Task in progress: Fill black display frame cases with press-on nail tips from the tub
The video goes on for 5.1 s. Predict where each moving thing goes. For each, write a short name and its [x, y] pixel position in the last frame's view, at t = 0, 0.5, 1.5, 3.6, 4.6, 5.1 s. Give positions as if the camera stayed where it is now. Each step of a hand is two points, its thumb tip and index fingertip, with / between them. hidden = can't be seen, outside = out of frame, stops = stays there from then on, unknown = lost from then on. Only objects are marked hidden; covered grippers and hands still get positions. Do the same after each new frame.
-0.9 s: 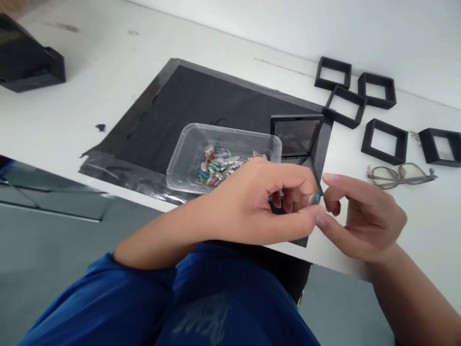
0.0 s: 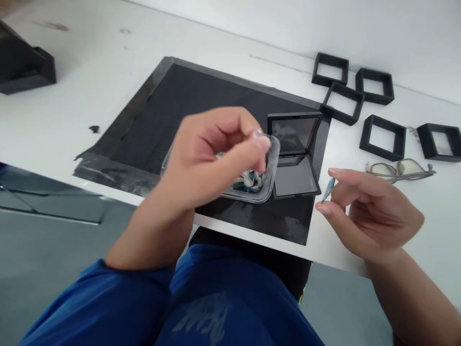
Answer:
black hinged display frame case: [294, 156] [294, 156] [294, 156] [301, 162] [304, 163] [306, 166]
teal nail tip with gold accent: [328, 189] [313, 182] [292, 178] stops
wide gray-blue nail tip: hidden hidden hidden hidden [292, 219] [323, 227]
left hand: [275, 147]/[258, 161] [259, 155]/[249, 168] unknown
right hand: [313, 200]/[323, 171] [307, 196]/[308, 167] [296, 187]/[290, 174] [302, 186]/[297, 181] [307, 190]/[297, 189] [333, 210]/[353, 152]

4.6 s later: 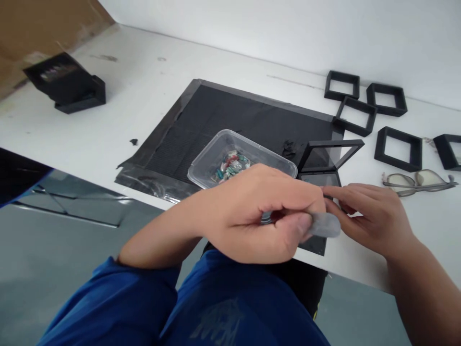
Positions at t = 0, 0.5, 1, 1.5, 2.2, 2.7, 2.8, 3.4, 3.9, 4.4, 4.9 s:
wide gray-blue nail tip: [324, 226] [364, 234] [375, 222] [360, 201] [318, 184] stops
left hand: [299, 222]/[291, 246] [392, 236]/[321, 262] [394, 222]/[333, 248] [366, 288]/[335, 287] [306, 272]/[325, 278] [306, 274]/[316, 276] [305, 288]/[318, 293] [237, 167]/[236, 169] [229, 165]/[240, 170] [226, 167]/[241, 167] [241, 178]/[214, 151]
right hand: [326, 198]/[316, 197] [357, 219]/[380, 166] [364, 244]/[382, 197] [357, 200]/[354, 206] [323, 182]/[327, 181] [322, 189]/[324, 184] [325, 188]/[325, 182] [323, 192]/[323, 183] stops

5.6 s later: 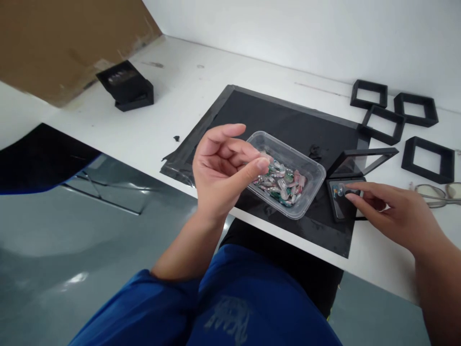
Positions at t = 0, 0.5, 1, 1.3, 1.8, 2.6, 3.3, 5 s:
translucent gray nail tip with silver accent: [264, 161] [268, 156] [353, 272] [368, 242] [373, 241] [348, 191] stops
left hand: [271, 164]/[244, 131] [278, 163]/[257, 131] [375, 287]/[391, 305] [383, 267]/[346, 240] [388, 249]/[338, 233] [357, 290]/[354, 295] [319, 263]/[310, 284] [277, 181]/[279, 189]
right hand: [351, 198]/[345, 189] [351, 199]/[346, 190] [380, 260]/[364, 226] [366, 266]/[358, 237] [360, 265]/[358, 235] [346, 202]/[342, 181] [368, 183]/[379, 199] [365, 191]/[363, 191]

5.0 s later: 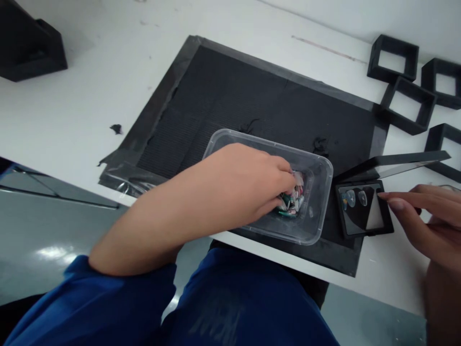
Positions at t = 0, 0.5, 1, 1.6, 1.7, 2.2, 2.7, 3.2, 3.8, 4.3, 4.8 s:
left hand: [273, 192]/[275, 202] [258, 179]/[270, 191] [267, 184]/[265, 187] [273, 176]/[265, 188] [277, 174]/[266, 185] [286, 171]/[264, 186] [286, 184]/[294, 178] [264, 182]/[267, 192] unknown
right hand: [383, 201]/[383, 204] [383, 203]/[382, 199] [376, 203]/[373, 198] [376, 202]/[371, 195] [375, 203]/[370, 197] [375, 203]/[370, 197] [376, 204]/[371, 197] [376, 205]/[372, 197] [378, 207]/[373, 201] stops

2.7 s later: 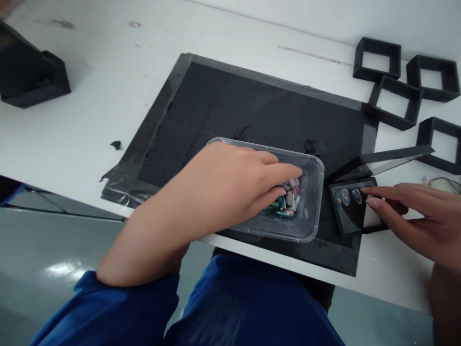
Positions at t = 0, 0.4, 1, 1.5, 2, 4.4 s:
pale pinkish-gray nail tip: hidden hidden hidden hidden [308, 206] [332, 257]
left hand: [279, 187]/[287, 180] [258, 186]/[262, 196] unknown

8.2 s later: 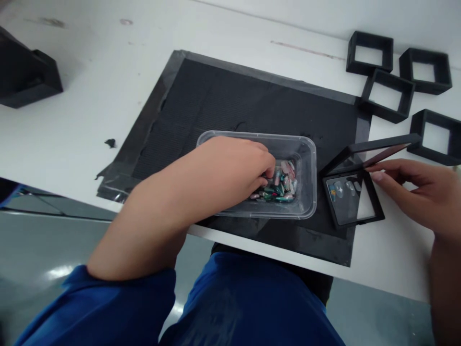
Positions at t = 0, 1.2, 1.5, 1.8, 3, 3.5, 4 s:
clear plastic tub of nail tips: [255, 176] [256, 168] [257, 164] stops
slim translucent white nail tip: hidden hidden hidden [326, 177] [381, 287] [421, 249] [399, 230]
right hand: [371, 177]/[369, 171] [370, 182]/[368, 173] [370, 181]/[367, 173] [368, 183]/[366, 172] [369, 236]/[365, 232] unknown

